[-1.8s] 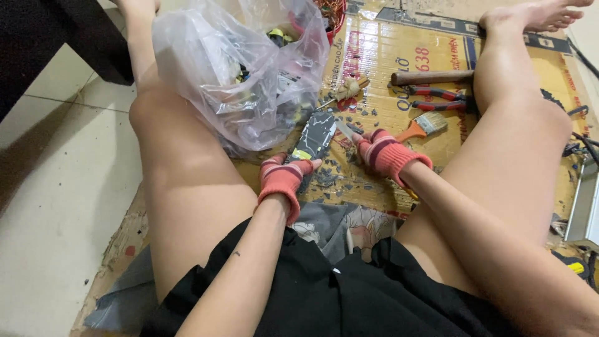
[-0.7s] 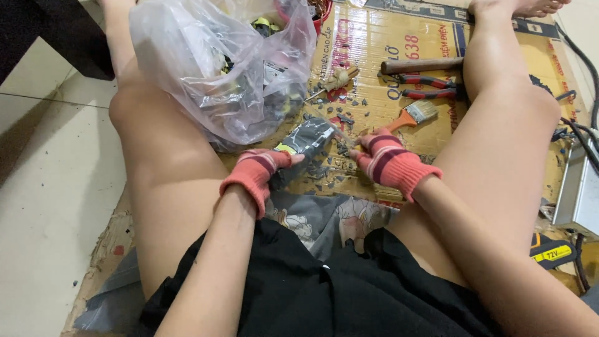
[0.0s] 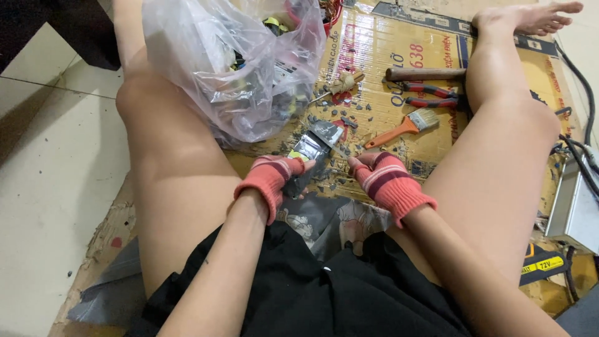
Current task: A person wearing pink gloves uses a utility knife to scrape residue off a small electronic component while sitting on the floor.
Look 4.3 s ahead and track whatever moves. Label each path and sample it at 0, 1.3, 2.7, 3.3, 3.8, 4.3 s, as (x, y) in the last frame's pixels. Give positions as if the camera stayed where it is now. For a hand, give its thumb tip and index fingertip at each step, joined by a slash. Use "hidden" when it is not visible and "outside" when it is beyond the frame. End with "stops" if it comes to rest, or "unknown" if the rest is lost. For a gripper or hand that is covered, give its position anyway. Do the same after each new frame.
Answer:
yellow-handled knife: (359, 166) (368, 168) (351, 147) (354, 136) (347, 138) (380, 113)
left hand: (309, 163)/(296, 165) (308, 167)/(300, 168) (308, 161)/(297, 164) (322, 164)/(301, 165) (311, 164)/(300, 166) (306, 166)/(298, 169)
right hand: (351, 162)/(347, 167) (361, 163)/(357, 166) (349, 151)/(349, 152) (353, 143)/(347, 133) (338, 141)/(336, 119) (375, 118)/(369, 116)

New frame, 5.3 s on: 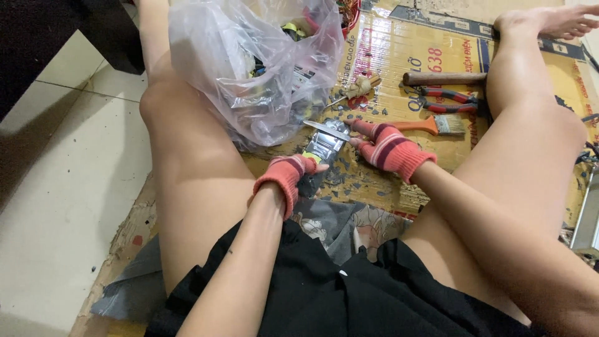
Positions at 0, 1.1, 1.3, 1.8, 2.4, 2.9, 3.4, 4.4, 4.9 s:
dark gray electronic component with yellow label: (324, 147) (325, 146) (329, 149) (327, 148) (328, 146) (324, 140) (318, 135) stops
yellow-handled knife: (360, 143) (352, 131) (358, 129) (379, 137) (388, 137) (375, 154) (372, 159) (372, 167) (370, 146)
left hand: (320, 166)/(313, 168) (323, 166)/(316, 170) (329, 174)/(311, 178) (335, 183)/(302, 162) (330, 183)/(317, 178) (327, 171)/(296, 159) (315, 171)/(297, 162) (312, 169)/(299, 161) (314, 169)/(294, 159)
right hand: (350, 144)/(348, 125) (337, 129)/(336, 122) (349, 127)/(343, 121) (366, 133)/(364, 123) (376, 128)/(382, 131) (376, 160)/(373, 165) (367, 159)/(370, 166) (366, 165)/(365, 168) (364, 148)/(357, 143)

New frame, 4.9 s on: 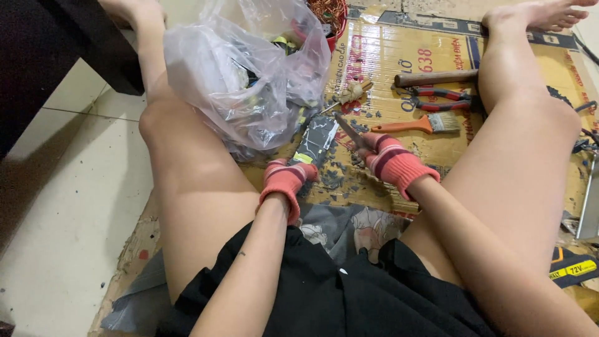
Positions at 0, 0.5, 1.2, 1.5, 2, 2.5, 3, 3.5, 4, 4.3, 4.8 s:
yellow-handled knife: (368, 151) (364, 150) (368, 147) (366, 150) (377, 168) (375, 164) (378, 165) (377, 169) (374, 174) (373, 180) (364, 177)
right hand: (362, 153)/(356, 148) (350, 146)/(346, 143) (347, 137)/(353, 143) (341, 139)/(343, 142) (352, 140)/(344, 143) (343, 140)/(343, 155) (344, 146)/(345, 158) (345, 148)/(342, 159) (343, 152)/(336, 158) (341, 164)/(342, 175) (337, 143)/(334, 154)

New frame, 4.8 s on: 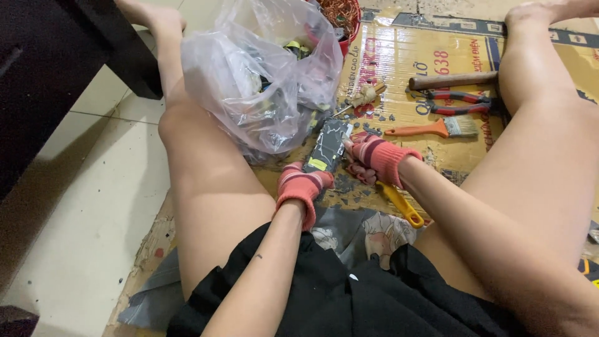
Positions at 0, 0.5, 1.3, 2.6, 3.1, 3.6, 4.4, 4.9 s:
yellow-handled knife: (376, 180) (372, 184) (370, 192) (365, 198) (359, 195) (363, 194) (361, 193) (366, 192)
left hand: (329, 183)/(312, 172) (326, 184)/(308, 173) (325, 187)/(305, 176) (327, 182)/(311, 177) (328, 183)/(310, 173) (329, 166)/(300, 165) (332, 180)/(311, 170) (330, 185)/(314, 174)
right hand: (349, 146)/(345, 157) (350, 157)/(346, 161) (351, 172)/(349, 175) (354, 173)/(349, 180) (356, 169)/(353, 174) (357, 164)/(352, 171) (354, 148)/(352, 165) (356, 160)/(349, 168)

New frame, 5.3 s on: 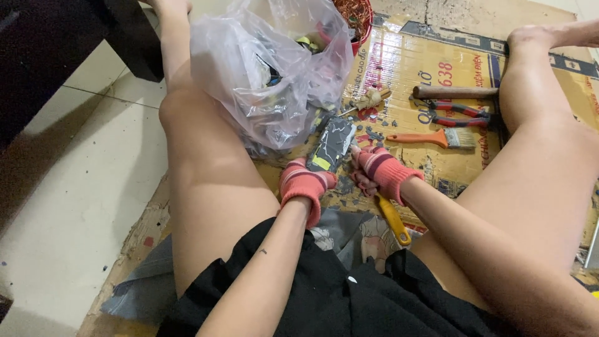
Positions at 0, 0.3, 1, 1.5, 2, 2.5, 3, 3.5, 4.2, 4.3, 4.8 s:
yellow-handled knife: (375, 191) (379, 193) (409, 173) (397, 182) stops
small screwdriver with wrapped handle: (369, 101) (369, 101) (369, 101) (363, 105) (386, 108) (385, 151) (386, 146) (374, 140) hidden hidden hidden
left hand: (330, 182)/(313, 168) (329, 184)/(313, 171) (331, 177)/(308, 162) (335, 182)/(318, 172) (345, 185)/(311, 169) (340, 179)/(307, 168) (336, 179)/(309, 167) (342, 183)/(309, 163) (334, 179)/(313, 173) stops
right hand: (356, 154)/(351, 164) (357, 168)/(351, 176) (375, 147)/(380, 140) (379, 114)/(372, 95) (396, 128)/(398, 105) (387, 159)/(385, 141) (378, 156)/(379, 147) (373, 155)/(363, 142) (351, 148)/(350, 140) (350, 148)/(350, 140) (338, 149)/(341, 138)

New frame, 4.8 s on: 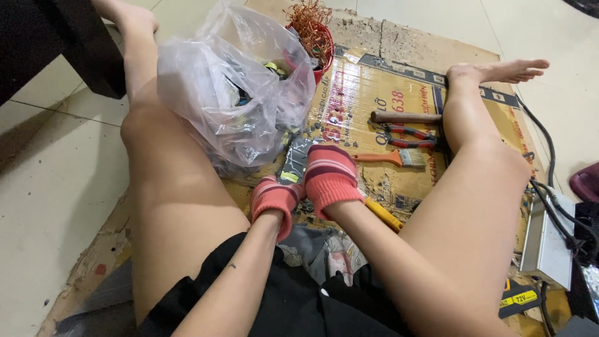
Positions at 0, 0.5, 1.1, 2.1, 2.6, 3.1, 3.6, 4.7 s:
small screwdriver with wrapped handle: hidden (316, 167) (345, 166) (331, 144) (322, 144) hidden hidden hidden
right hand: (304, 166)/(307, 155) (310, 170)/(316, 159) (345, 161)/(345, 169) (324, 162)/(323, 152) (322, 157)/(323, 147) (323, 163)/(325, 152) (327, 130)/(326, 129) (327, 156)/(329, 149)

